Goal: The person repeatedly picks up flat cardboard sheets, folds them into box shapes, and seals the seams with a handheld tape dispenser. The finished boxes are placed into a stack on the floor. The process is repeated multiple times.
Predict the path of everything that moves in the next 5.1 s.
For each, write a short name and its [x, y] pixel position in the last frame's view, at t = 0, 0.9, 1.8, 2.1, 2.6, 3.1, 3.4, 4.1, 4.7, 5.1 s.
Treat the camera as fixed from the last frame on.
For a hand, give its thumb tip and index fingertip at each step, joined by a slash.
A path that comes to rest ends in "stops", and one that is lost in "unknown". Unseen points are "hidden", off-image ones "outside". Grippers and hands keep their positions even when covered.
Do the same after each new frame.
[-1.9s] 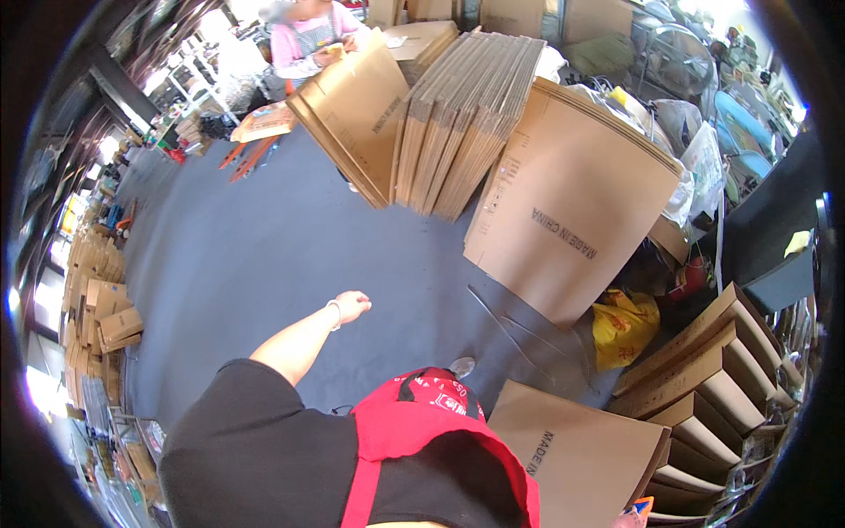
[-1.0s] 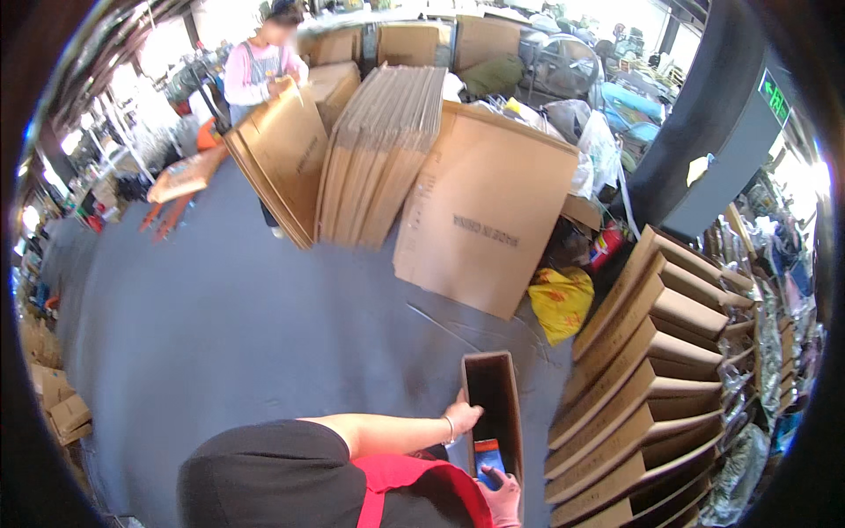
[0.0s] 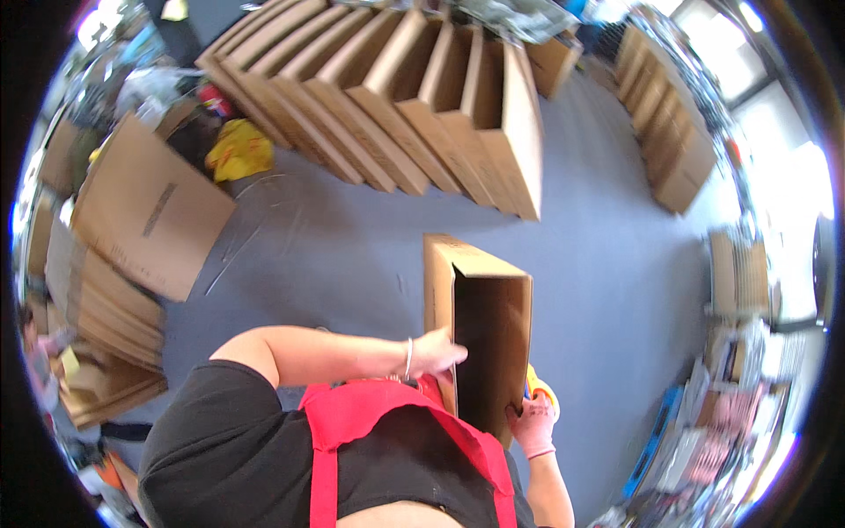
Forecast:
blue and orange tape dispenser: [541, 392] [647, 185] [462, 38] [323, 101] [225, 126] [240, 123] [226, 123] [195, 126] [193, 75] [195, 40]
narrow brown cardboard box: [478, 330] [603, 180] [517, 64] hidden hidden hidden hidden hidden hidden hidden
narrow brown cardboard box: [152, 211] [152, 211] [152, 211] [152, 211] [152, 211] [152, 211] [152, 211] [152, 211] [160, 188] [174, 207]
left hand: [470, 350]/[467, 348] [433, 153]/[435, 159] [409, 339]/[409, 344] [294, 284]/[300, 295] [166, 232]/[165, 238] [108, 178]/[98, 178] [124, 199]/[117, 194] [114, 184]/[103, 178] [112, 175]/[109, 173] [131, 171]/[130, 172]
right hand: [506, 406]/[519, 402] [629, 173]/[634, 183] [460, 52]/[460, 42] [327, 108]/[323, 100] [226, 132]/[224, 122] [233, 146]/[241, 128] [216, 159]/[230, 139] [185, 139]/[203, 132] [190, 144]/[205, 134] [199, 53]/[198, 44]

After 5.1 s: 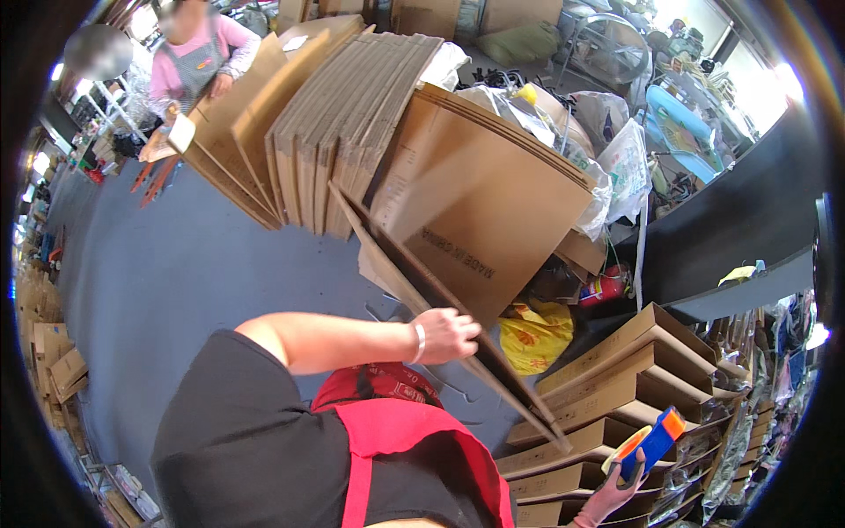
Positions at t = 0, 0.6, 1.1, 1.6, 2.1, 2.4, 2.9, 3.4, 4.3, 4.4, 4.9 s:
blue and orange tape dispenser: [647, 445] [434, 473] [380, 515] outside [471, 526] [507, 510] [501, 471] [448, 442] [350, 373] [354, 381] [388, 379]
narrow brown cardboard box: [442, 317] [368, 385] [327, 397] [373, 432] [367, 430] [366, 424] [347, 413] [349, 431] [330, 397] [316, 394] [333, 390]
left hand: [461, 350]/[458, 346] [316, 404]/[314, 400] [230, 318]/[235, 306] [271, 362]/[278, 351] [279, 356]/[283, 348] [239, 360]/[255, 343] [245, 426]/[245, 392] [230, 438]/[247, 406] [284, 402]/[288, 379] [283, 406]/[285, 382] [281, 399]/[315, 374]
right hand: [617, 466]/[635, 455] [434, 518]/[434, 486] outside/[367, 526] outside outside [493, 519]/[506, 517] [460, 459]/[467, 465] [449, 453]/[458, 444] [355, 400]/[357, 389] [349, 414]/[353, 397] [370, 414]/[370, 399]

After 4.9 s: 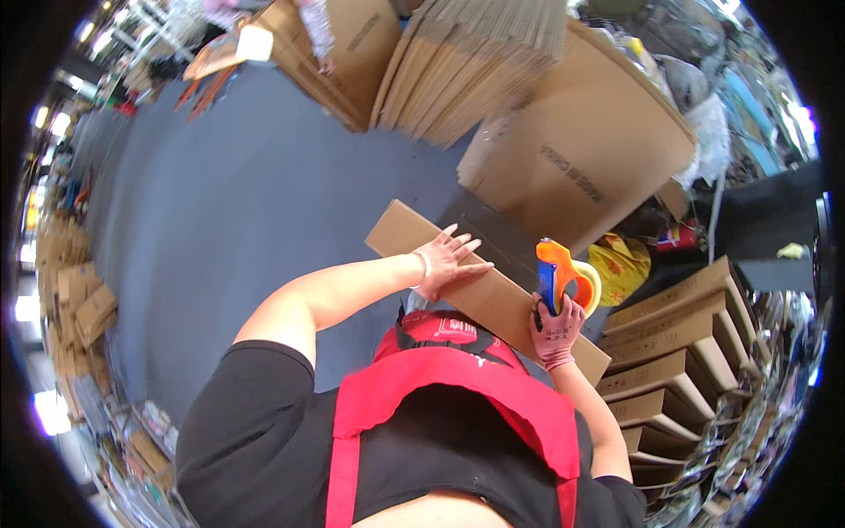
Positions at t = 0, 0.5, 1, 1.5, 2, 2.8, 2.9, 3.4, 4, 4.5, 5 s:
blue and orange tape dispenser: [562, 277] [595, 309] [590, 328] [581, 354] [567, 366] [579, 359] [579, 364] [567, 343] [558, 358] [557, 363] [557, 355]
narrow brown cardboard box: [488, 290] [493, 284] [500, 284] [532, 291] [532, 264] [532, 264] [532, 264] [518, 268] [489, 299] [498, 275] [498, 278]
left hand: [435, 299]/[493, 267] [409, 287]/[456, 261] [532, 322]/[574, 292] [555, 321]/[568, 311] [586, 318]/[578, 331] [585, 253]/[582, 261] [586, 250]/[581, 258] [575, 238]/[573, 239] [545, 268]/[545, 244] [509, 304]/[552, 263] [512, 306]/[555, 263]
right hand: [534, 315]/[540, 298] [610, 328]/[620, 316] [596, 354]/[598, 340] [582, 371]/[582, 356] [540, 393]/[589, 375] [554, 394]/[598, 375] [553, 399]/[595, 377] [549, 374]/[572, 348] [538, 384]/[563, 360] [534, 389]/[562, 364] [542, 380]/[562, 357]

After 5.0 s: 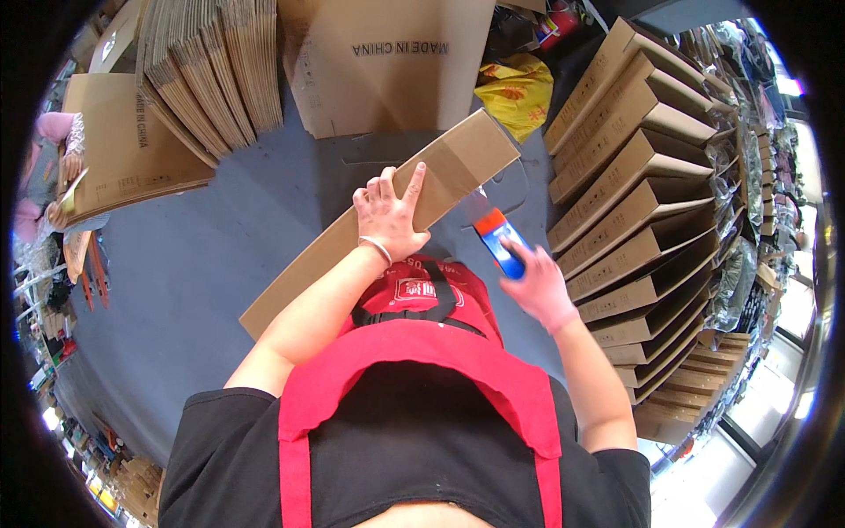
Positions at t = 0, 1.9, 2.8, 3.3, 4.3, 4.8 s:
blue and orange tape dispenser: [500, 243] [541, 122] [445, 268] [374, 283] [394, 284] [390, 270]
left hand: [420, 233]/[421, 164] [510, 183]/[507, 164] [409, 216]/[420, 221] [347, 222]/[356, 233] [343, 229]/[331, 170] [337, 271]/[340, 215]
right hand: [504, 279]/[507, 241] [550, 148]/[533, 147] [449, 326]/[452, 280] [381, 339]/[382, 298] [393, 323]/[398, 288] [390, 304]/[398, 276]

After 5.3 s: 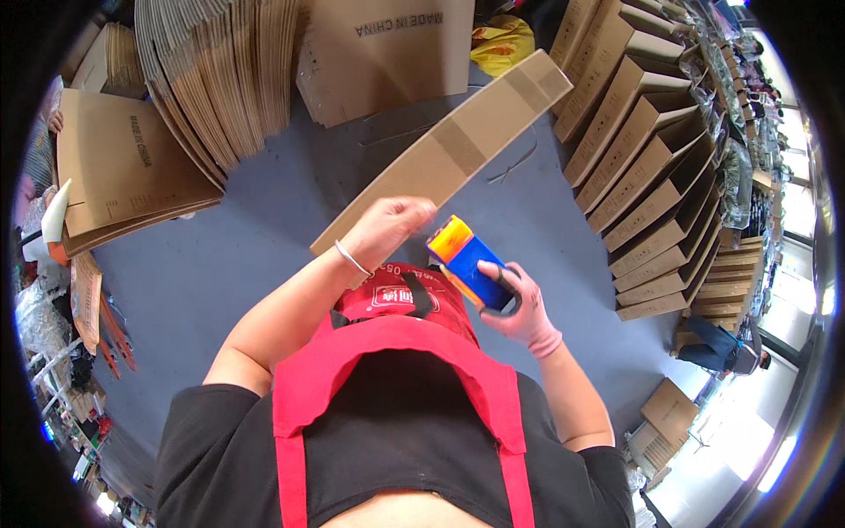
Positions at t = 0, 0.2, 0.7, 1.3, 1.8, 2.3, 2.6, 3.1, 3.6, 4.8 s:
blue and orange tape dispenser: [467, 264] [427, 276] [423, 276] [408, 262] [405, 260] [464, 252] [393, 192] [383, 205] [388, 212] [374, 207]
narrow brown cardboard box: [446, 152] [446, 152] [448, 170] [437, 158] [442, 168] [439, 169] [412, 182] [391, 233] [391, 233] [382, 209]
left hand: [427, 207]/[428, 203] [397, 221]/[407, 229] [376, 196]/[371, 185] [378, 260]/[342, 190] [370, 259]/[356, 194] [377, 214]/[356, 198] [313, 206]/[314, 209] [342, 242]/[350, 226] [342, 254]/[347, 247] [321, 220]/[326, 215]
right hand: [484, 308]/[481, 262] [441, 329]/[438, 285] [431, 318]/[429, 282] [420, 300]/[416, 259] [409, 289]/[415, 261] [500, 275]/[468, 239] [448, 207]/[400, 190] [438, 196]/[392, 196] [440, 193]/[393, 204] [426, 196]/[372, 199]

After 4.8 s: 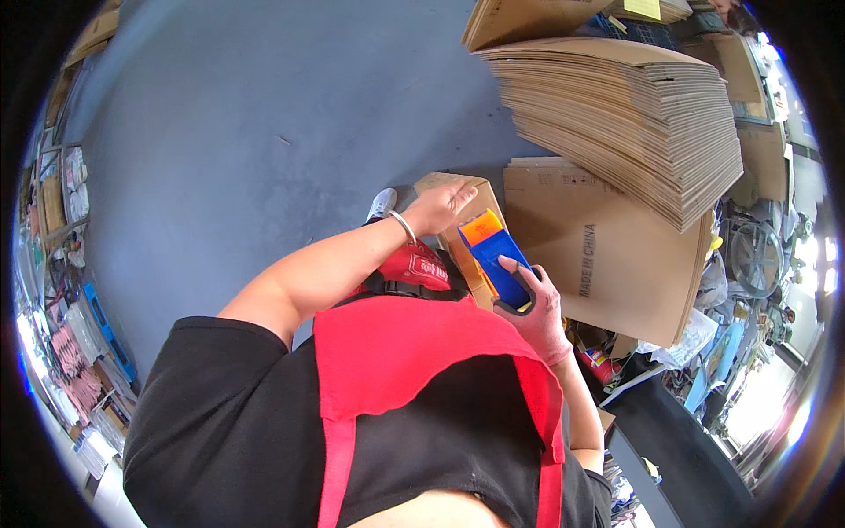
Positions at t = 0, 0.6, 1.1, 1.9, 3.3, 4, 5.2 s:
blue and orange tape dispenser: [495, 259] [565, 333] [597, 373] [493, 427] hidden hidden [498, 418]
narrow brown cardboard box: [482, 257] [503, 282] [487, 327] [451, 426] [361, 501] [363, 482] hidden
left hand: [477, 190]/[466, 184] [494, 232]/[487, 181] [489, 227]/[519, 192] [473, 383]/[458, 390] [366, 485]/[368, 482] [523, 346]/[517, 326] [664, 294]/[671, 288]
right hand: [497, 306]/[505, 261] [553, 339]/[560, 319] [605, 378]/[616, 367] [473, 424]/[489, 431] [286, 405]/[279, 402] [370, 467]/[378, 467] [494, 419]/[495, 420]

